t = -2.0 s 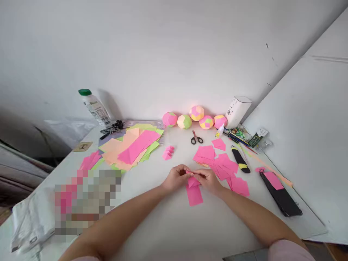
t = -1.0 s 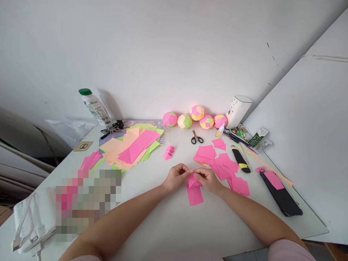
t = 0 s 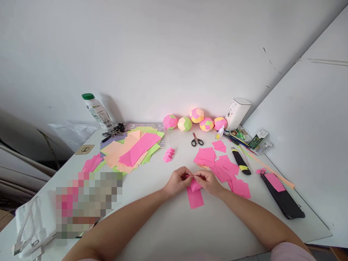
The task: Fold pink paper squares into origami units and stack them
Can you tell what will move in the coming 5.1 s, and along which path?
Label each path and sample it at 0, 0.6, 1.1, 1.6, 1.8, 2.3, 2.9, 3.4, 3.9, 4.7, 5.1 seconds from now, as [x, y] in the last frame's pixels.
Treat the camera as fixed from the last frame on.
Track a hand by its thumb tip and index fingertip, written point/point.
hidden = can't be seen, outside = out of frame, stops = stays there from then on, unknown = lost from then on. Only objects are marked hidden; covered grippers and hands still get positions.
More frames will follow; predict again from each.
folded pink paper piece: [194, 183] [196, 181] [196, 180] [196, 184] [194, 182] [194, 185] [194, 180] [195, 179] [195, 175] [191, 175] [192, 176]
flat pink paper square: [195, 198] [195, 198] [195, 198] [195, 198] [195, 198] [197, 192] [194, 186] stops
left hand: [193, 177]/[191, 178] [190, 176]/[189, 178] [188, 170]/[188, 173] [193, 179]/[190, 180] [190, 178]/[189, 179] [192, 178]/[191, 180] [191, 175]/[188, 177] [191, 173]/[188, 176] [189, 167]/[188, 169] [192, 172]/[185, 169] [193, 178]/[196, 172]
right hand: [195, 176]/[194, 181] [197, 175]/[198, 179] [198, 174]/[199, 178] [197, 179]/[198, 182] [198, 177]/[199, 180] [197, 178]/[198, 181] [199, 172]/[199, 174] [199, 171]/[201, 175] [200, 169]/[201, 171] [196, 176]/[196, 172] [195, 177]/[193, 174]

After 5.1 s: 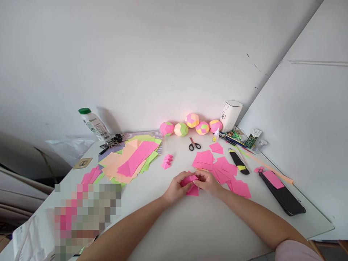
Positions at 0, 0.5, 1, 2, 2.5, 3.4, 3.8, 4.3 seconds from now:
left hand: [192, 183]/[195, 176] [191, 181]/[194, 174] [191, 180]/[193, 174] [192, 180]/[195, 181] [192, 180]/[194, 183] [192, 181]/[193, 185] stops

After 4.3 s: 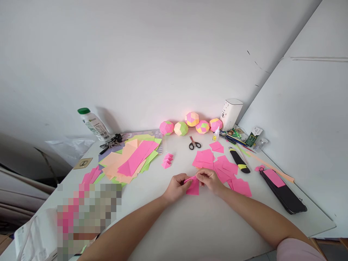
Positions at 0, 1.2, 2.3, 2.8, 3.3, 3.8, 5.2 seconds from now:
left hand: [192, 180]/[191, 185] [193, 179]/[192, 177] [191, 178]/[190, 178] [191, 178]/[190, 177] [191, 178]/[191, 179] stops
right hand: [197, 175]/[198, 179] [195, 178]/[192, 179] [194, 178]/[192, 180] [194, 179]/[190, 178] [194, 179]/[191, 180] [194, 179]/[191, 181] [194, 179]/[190, 179]

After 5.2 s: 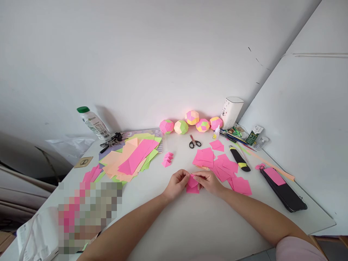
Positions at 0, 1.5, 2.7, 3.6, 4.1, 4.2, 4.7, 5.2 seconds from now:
right hand: [194, 177]/[190, 177] [194, 178]/[195, 183] [194, 178]/[195, 183] [200, 170]/[202, 175] [195, 176]/[196, 179] [195, 176]/[196, 180] [198, 171]/[199, 175] [196, 174]/[195, 174]

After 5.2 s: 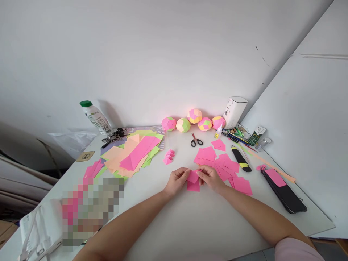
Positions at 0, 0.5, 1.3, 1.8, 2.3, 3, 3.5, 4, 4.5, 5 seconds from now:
left hand: [190, 170]/[192, 174] [193, 173]/[193, 168] [192, 175]/[194, 170] [193, 175]/[196, 171] [193, 175]/[195, 171] [193, 175]/[193, 170] [193, 174]/[193, 170] [193, 174]/[193, 170] [193, 175]/[191, 178] [193, 174]/[186, 182]
right hand: [198, 172]/[197, 172] [198, 172]/[194, 169] [196, 175]/[193, 173] [197, 174]/[195, 171] [196, 175]/[194, 173] [195, 177]/[192, 174] [194, 178]/[189, 177] [195, 176]/[193, 182] [195, 179]/[197, 184] [196, 175]/[199, 179]

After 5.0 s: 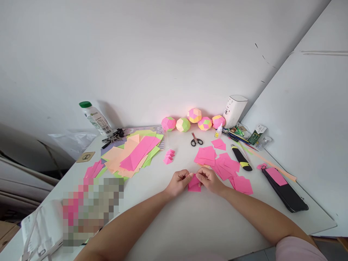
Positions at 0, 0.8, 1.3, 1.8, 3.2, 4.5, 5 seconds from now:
left hand: [193, 173]/[186, 182] [193, 174]/[191, 178] [191, 170]/[189, 173] [190, 171]/[188, 174] [192, 174]/[194, 170] [195, 176]/[197, 171] [194, 176]/[197, 171]
right hand: [196, 174]/[199, 179] [196, 174]/[197, 178] [196, 176]/[193, 168] [197, 174]/[195, 167] [196, 174]/[194, 171] stops

